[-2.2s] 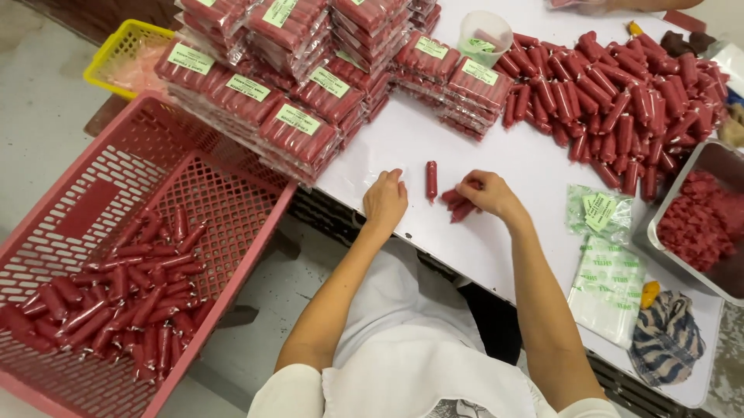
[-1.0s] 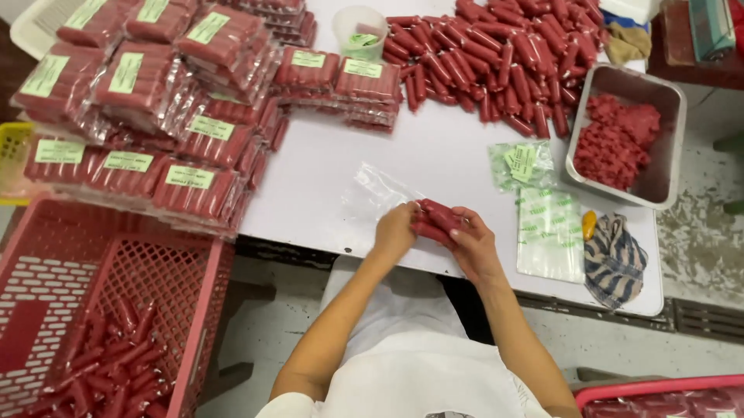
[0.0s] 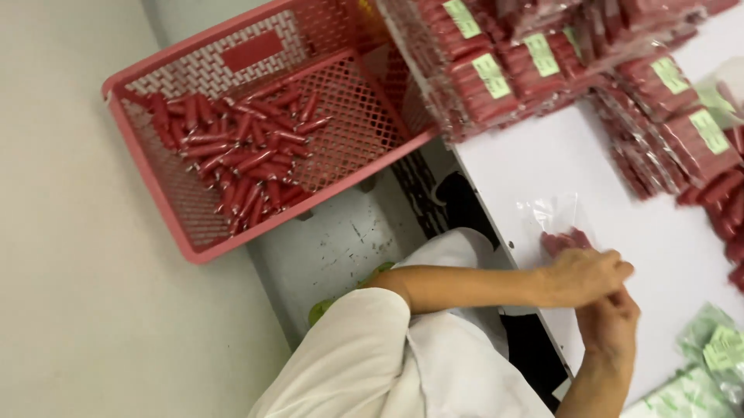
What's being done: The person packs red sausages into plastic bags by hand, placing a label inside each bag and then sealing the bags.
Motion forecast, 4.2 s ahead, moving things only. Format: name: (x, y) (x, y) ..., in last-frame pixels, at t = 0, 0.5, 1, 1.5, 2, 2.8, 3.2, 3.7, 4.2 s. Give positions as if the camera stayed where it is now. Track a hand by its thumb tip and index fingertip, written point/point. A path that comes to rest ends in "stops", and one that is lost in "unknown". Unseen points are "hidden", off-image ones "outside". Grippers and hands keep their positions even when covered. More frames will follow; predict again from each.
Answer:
clear plastic bag: (563, 230) (573, 253) (580, 242) (588, 253) (639, 272) (589, 249) (590, 248) (590, 248) (578, 250)
bunch of red sausages: (566, 244) (568, 247) (578, 235) (588, 248) (636, 265) (586, 245) (592, 246) (593, 244) (580, 245)
red sausage: hidden hidden hidden (425, 145) (640, 350) (588, 266) hidden hidden hidden
left hand: (623, 298)/(615, 274) (475, 199)/(478, 196) (317, 130)/(312, 124) (429, 147)/(414, 127) (645, 367)/(663, 347) (572, 236)/(574, 222) (580, 232)/(591, 223) (578, 287)/(587, 284) (538, 286)/(544, 284)
right hand: (582, 285)/(590, 256) (574, 267)/(595, 253) (570, 277)/(574, 268) (587, 288)/(587, 274) (624, 366)/(671, 366) (588, 284)/(604, 270) (575, 284)/(578, 266) (584, 296)/(589, 294) (552, 266)/(576, 249)

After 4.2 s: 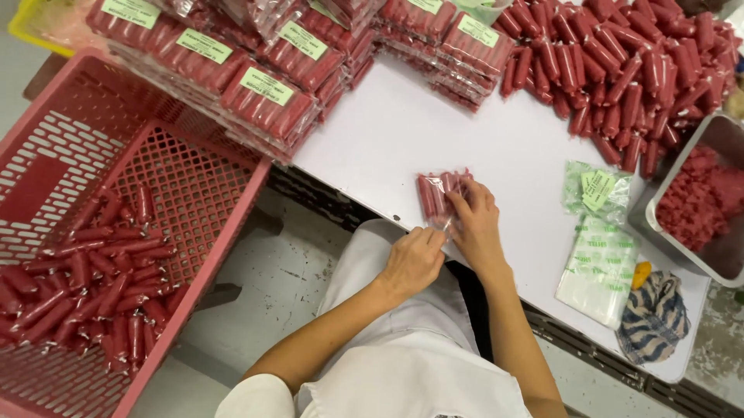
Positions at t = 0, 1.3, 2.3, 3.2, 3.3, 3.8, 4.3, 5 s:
clear plastic bag: (443, 199) (462, 186) (470, 190) (463, 201) (462, 202) (469, 203) (482, 227) (443, 213)
bunch of red sausages: (442, 194) (462, 182) (470, 184) (460, 195) (459, 198) (468, 198) (462, 214) (442, 210)
green paper label: hidden hidden (612, 206) (472, 220) (468, 219) (470, 207) hidden hidden
left hand: (436, 247)/(439, 243) (484, 199)/(478, 185) (463, 232)/(473, 226) (495, 251)/(494, 250) (495, 253)/(495, 253) (453, 217)/(448, 211) (509, 218)/(508, 213) (427, 225)/(423, 223)
right hand: (441, 219)/(447, 194) (478, 241)/(478, 232) (619, 212)/(623, 208) (475, 229)/(473, 235) (471, 229)/(470, 233) (475, 228)/(474, 217) (483, 267)/(476, 264) (457, 232)/(458, 228)

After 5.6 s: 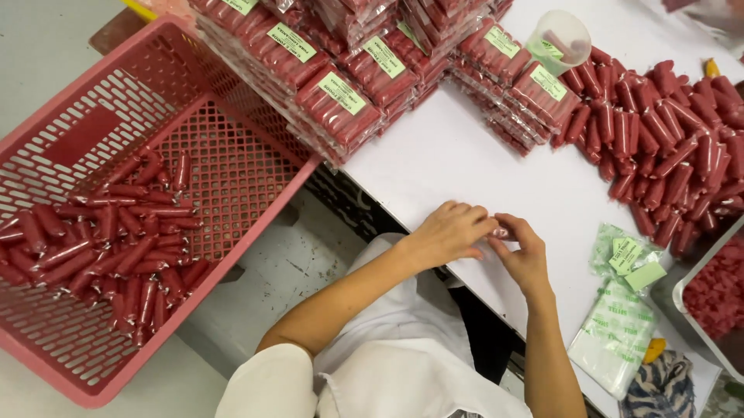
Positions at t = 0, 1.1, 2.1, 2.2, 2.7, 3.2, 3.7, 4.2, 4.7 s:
clear plastic bag: (496, 232) outside hidden hidden hidden hidden hidden hidden hidden
bunch of red sausages: (496, 232) outside hidden hidden hidden hidden hidden hidden hidden
clear plastic bag: hidden hidden (611, 334) (610, 333) (614, 331) (539, 302) (239, 296) outside outside
left hand: (480, 253)/(492, 227) (421, 182)/(429, 177) (466, 221)/(468, 216) (506, 271)/(516, 266) (561, 333)/(582, 310) (506, 318)/(502, 306) (252, 298)/(240, 297) outside outside
right hand: (487, 241)/(498, 217) outside (594, 355)/(598, 357) (596, 352)/(597, 354) (612, 364)/(609, 358) (591, 288)/(589, 282) (246, 304)/(249, 298) (131, 329)/(122, 333) (132, 351)/(129, 356)

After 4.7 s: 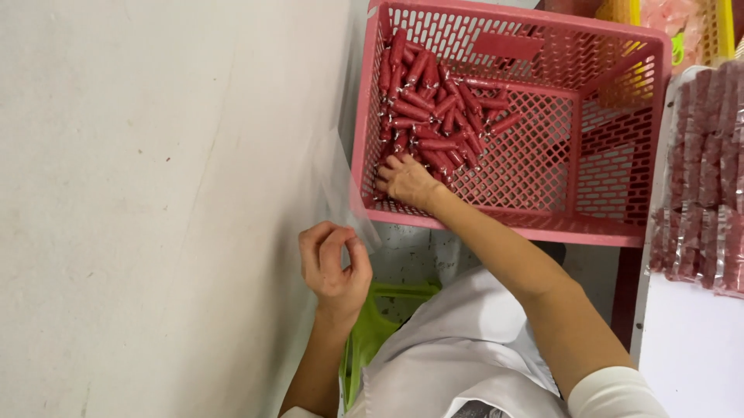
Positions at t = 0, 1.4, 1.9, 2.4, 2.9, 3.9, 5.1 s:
clear plastic bag: (343, 192) (358, 189) (355, 157) (588, 162) outside outside outside
bunch of red sausages: hidden (467, 127) (528, 187) (618, 274) outside outside outside
left hand: (343, 228)/(350, 231) (361, 185)/(351, 164) (360, 191)/(359, 147) (625, 235)/(627, 228) outside outside outside
right hand: (389, 186)/(383, 186) (482, 116)/(478, 113) (418, 90)/(408, 81) (654, 267)/(648, 256) outside outside outside

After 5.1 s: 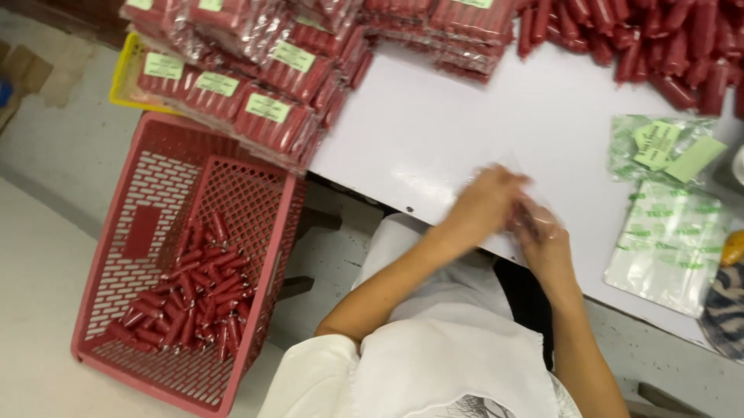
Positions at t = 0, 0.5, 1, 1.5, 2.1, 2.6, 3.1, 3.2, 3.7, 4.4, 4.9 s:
clear plastic bag: (517, 203) (511, 199) (520, 203) (514, 194) (514, 194) (507, 193) (490, 188) (491, 189) (477, 201) (475, 187) (482, 190)
bunch of red sausages: (522, 216) (506, 195) (511, 196) (500, 190) (500, 190) (495, 189) (485, 182) (484, 181) (478, 196) (475, 183) (478, 182)
red sausage: hidden hidden hidden (218, 246) (624, 262) (531, 201) hidden hidden hidden hidden hidden
left hand: (513, 198)/(519, 191) (457, 198)/(464, 183) (217, 273)/(206, 264) (224, 245)/(215, 241) (477, 193)/(476, 187) (481, 191)/(470, 182) (499, 217)/(490, 194) (524, 238)/(511, 198) (460, 252)/(462, 239) (482, 228)/(489, 207) (488, 222)/(503, 205)
right hand: (519, 225)/(516, 208) (523, 219)/(517, 196) (547, 215)/(545, 210) (568, 207)/(567, 207) (614, 266)/(625, 252) (544, 219)/(547, 200) (518, 215)/(530, 217) (540, 212)/(561, 208) (477, 232)/(489, 198) (500, 219)/(495, 185) (594, 186)/(602, 172)

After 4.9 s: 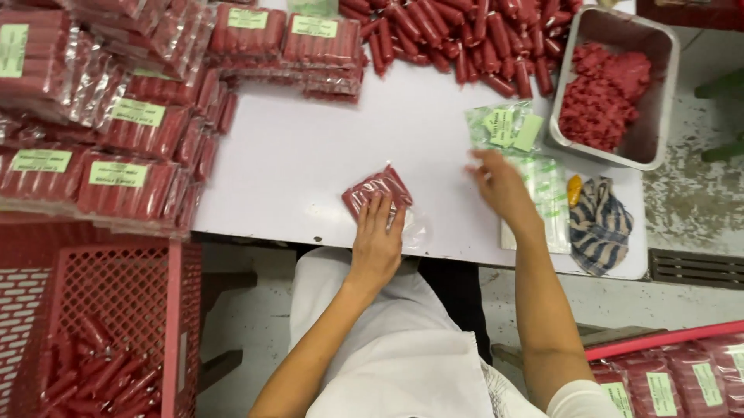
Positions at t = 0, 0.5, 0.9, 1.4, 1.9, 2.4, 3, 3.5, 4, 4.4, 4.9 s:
clear plastic bag: (381, 200) (381, 203) (375, 202) (377, 203) (384, 212) (387, 208) (415, 223) (372, 204) (348, 212) (355, 197) (290, 187)
bunch of red sausages: (377, 194) (377, 198) (371, 198) (373, 197) (381, 208) (386, 203) (397, 235) (374, 205) (351, 215) (356, 196) (293, 187)
green paper label: hidden (509, 128) (434, 168) (429, 256) (398, 218) (394, 210) (396, 235) hidden hidden hidden (285, 184)
left hand: (395, 227)/(404, 208) (431, 237)/(438, 229) (426, 218)/(409, 190) (409, 260)/(408, 233) (420, 257)/(422, 253) (384, 227)/(380, 219) (427, 194)/(425, 192) (358, 213)/(354, 211) (341, 203)/(330, 186) (338, 212)/(337, 197) (267, 210)/(230, 182)
right hand: (469, 172)/(471, 160) (494, 144)/(501, 136) (458, 184)/(448, 174) (429, 262)/(428, 256) (405, 229)/(405, 237) (400, 222)/(399, 224) (445, 245)/(440, 243) (385, 202)/(380, 187) (367, 216)/(351, 204) (363, 208)/(353, 179) (310, 182)/(309, 141)

